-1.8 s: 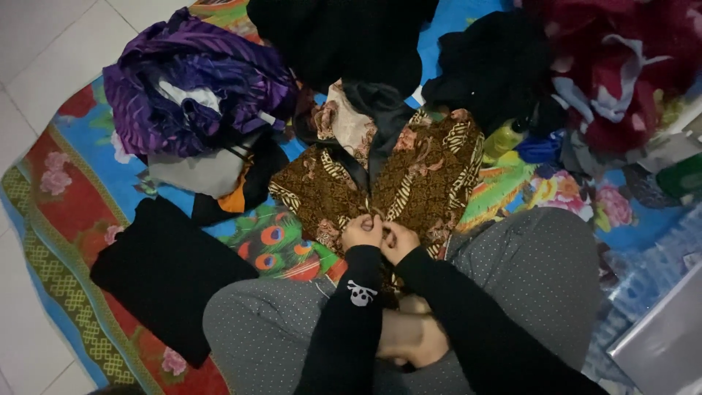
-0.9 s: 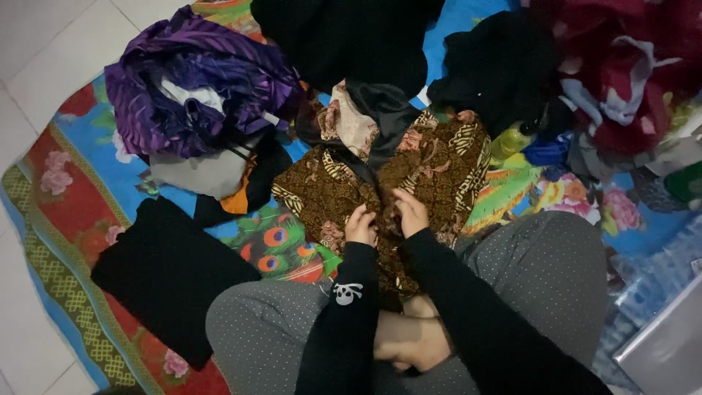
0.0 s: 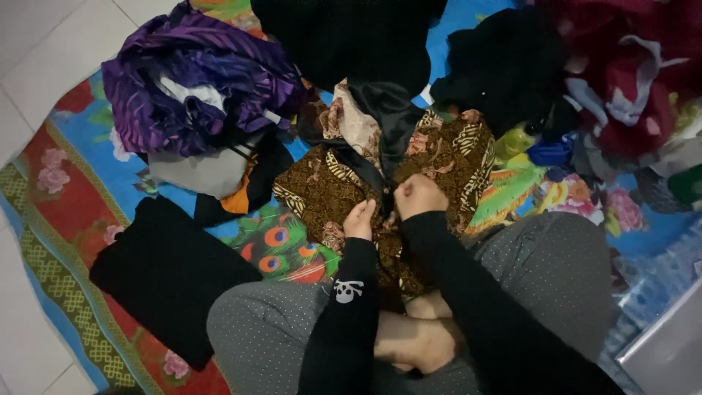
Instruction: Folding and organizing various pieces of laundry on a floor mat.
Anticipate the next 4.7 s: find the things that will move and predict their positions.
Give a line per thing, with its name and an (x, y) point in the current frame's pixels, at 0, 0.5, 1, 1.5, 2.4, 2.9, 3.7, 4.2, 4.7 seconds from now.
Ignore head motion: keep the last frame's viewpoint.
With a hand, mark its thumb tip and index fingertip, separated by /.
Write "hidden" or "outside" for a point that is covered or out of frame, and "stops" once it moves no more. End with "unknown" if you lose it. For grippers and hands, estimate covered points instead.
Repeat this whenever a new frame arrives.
right hand: (404, 188)/(407, 192) (388, 200)/(388, 201) (384, 201)/(384, 203) (385, 199)/(385, 200) (387, 200)/(388, 202) (388, 204)/(389, 206) (381, 197)/(383, 203) stops

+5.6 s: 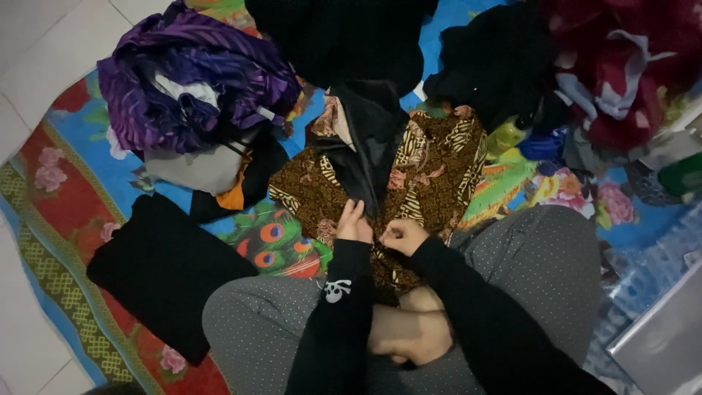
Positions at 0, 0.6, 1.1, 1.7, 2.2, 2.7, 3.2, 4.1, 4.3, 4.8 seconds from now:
left hand: (361, 195)/(351, 191) (338, 191)/(318, 178) (292, 185)/(262, 184) (317, 216)/(315, 217) (322, 208)/(307, 217) (368, 205)/(344, 203) (367, 208)/(338, 204) (364, 216)/(333, 207) (369, 213)/(335, 204) (350, 204)/(320, 203)
right hand: (385, 240)/(387, 239) (390, 183)/(402, 185) (435, 164)/(444, 166) (434, 172)/(437, 168) (434, 173)/(439, 169) (371, 196)/(366, 191) (372, 204)/(367, 201) (375, 208)/(366, 207) (377, 207)/(370, 203) (384, 230)/(388, 208)

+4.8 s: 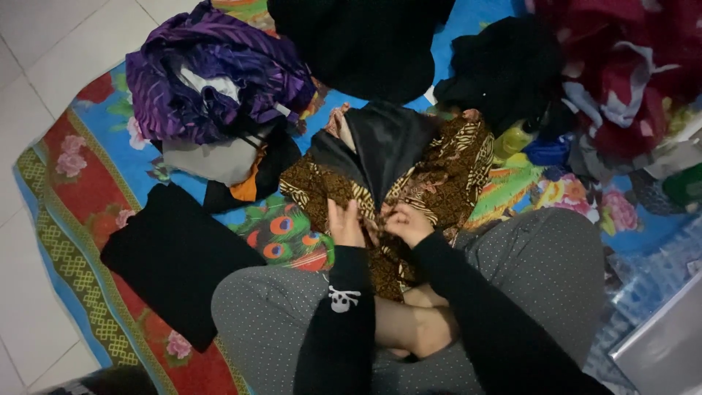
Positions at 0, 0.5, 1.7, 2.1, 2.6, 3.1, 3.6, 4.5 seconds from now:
left hand: (356, 200)/(326, 199) (315, 204)/(292, 202) (347, 207)/(344, 209) (337, 210)/(335, 210) (349, 201)/(327, 210) (334, 207)/(335, 212) (346, 204)/(325, 209) (363, 208)/(349, 223)
right hand: (388, 228)/(393, 206) (410, 196)/(403, 200) (385, 187)/(388, 183) (378, 186)/(372, 181) (361, 203)/(355, 201) (364, 208)/(348, 192) (360, 205)/(355, 202) (367, 197)/(366, 193)

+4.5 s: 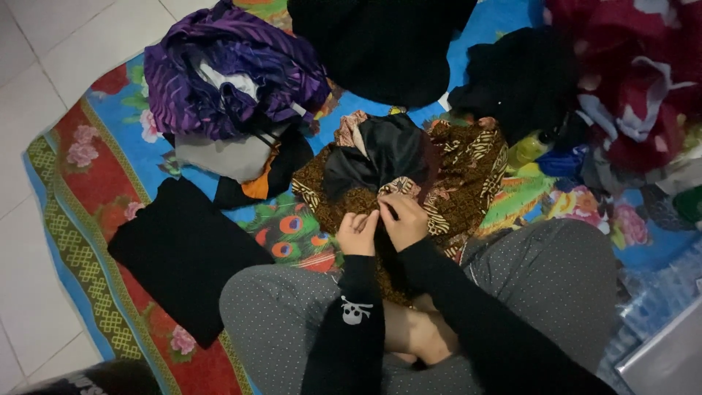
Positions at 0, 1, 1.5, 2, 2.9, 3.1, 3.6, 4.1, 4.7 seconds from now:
brown batik patterned shirt: (399, 194) (399, 196) (397, 195) (398, 195) (399, 194) (408, 184) (399, 182) (394, 186) (418, 195)
left hand: (375, 211)/(360, 226) (365, 216)/(350, 220) (373, 215)/(355, 224) (377, 215)/(370, 220) (412, 225)/(379, 205) (416, 253)/(379, 222) (420, 289)/(401, 260) (336, 231)/(351, 205) (378, 139)/(384, 146)
right hand: (381, 201)/(380, 197) (382, 205)/(379, 201) (380, 206)/(375, 202) (379, 208)/(377, 206) (422, 166)/(423, 167) (467, 105)/(483, 93) (421, 254)/(433, 244) (448, 216)/(449, 193) (440, 171)/(456, 104)

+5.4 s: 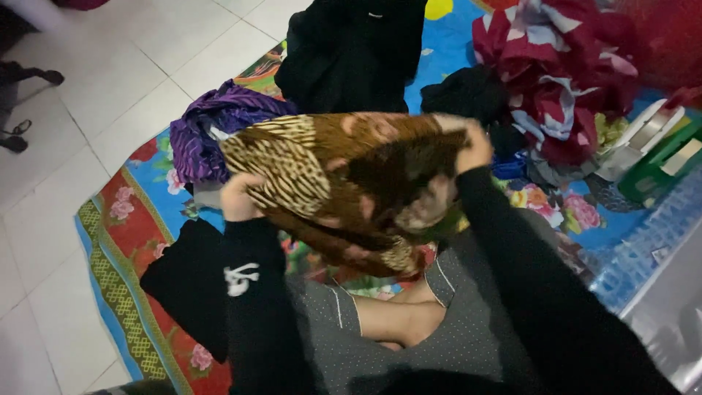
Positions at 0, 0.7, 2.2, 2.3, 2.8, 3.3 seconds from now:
brown batik patterned shirt: (351, 184) (366, 214) (350, 218) (351, 218) (344, 217) (341, 212)
left hand: (256, 174)/(260, 167) (327, 220)/(325, 209) (297, 245)/(293, 240) (293, 243)/(292, 240) (277, 237)/(279, 236) (270, 228)/(269, 221)
right hand: (468, 144)/(456, 129) (428, 216)/(436, 222) (419, 197)/(434, 187) (427, 208)/(436, 205) (408, 183)/(422, 164) (421, 209)/(434, 211)

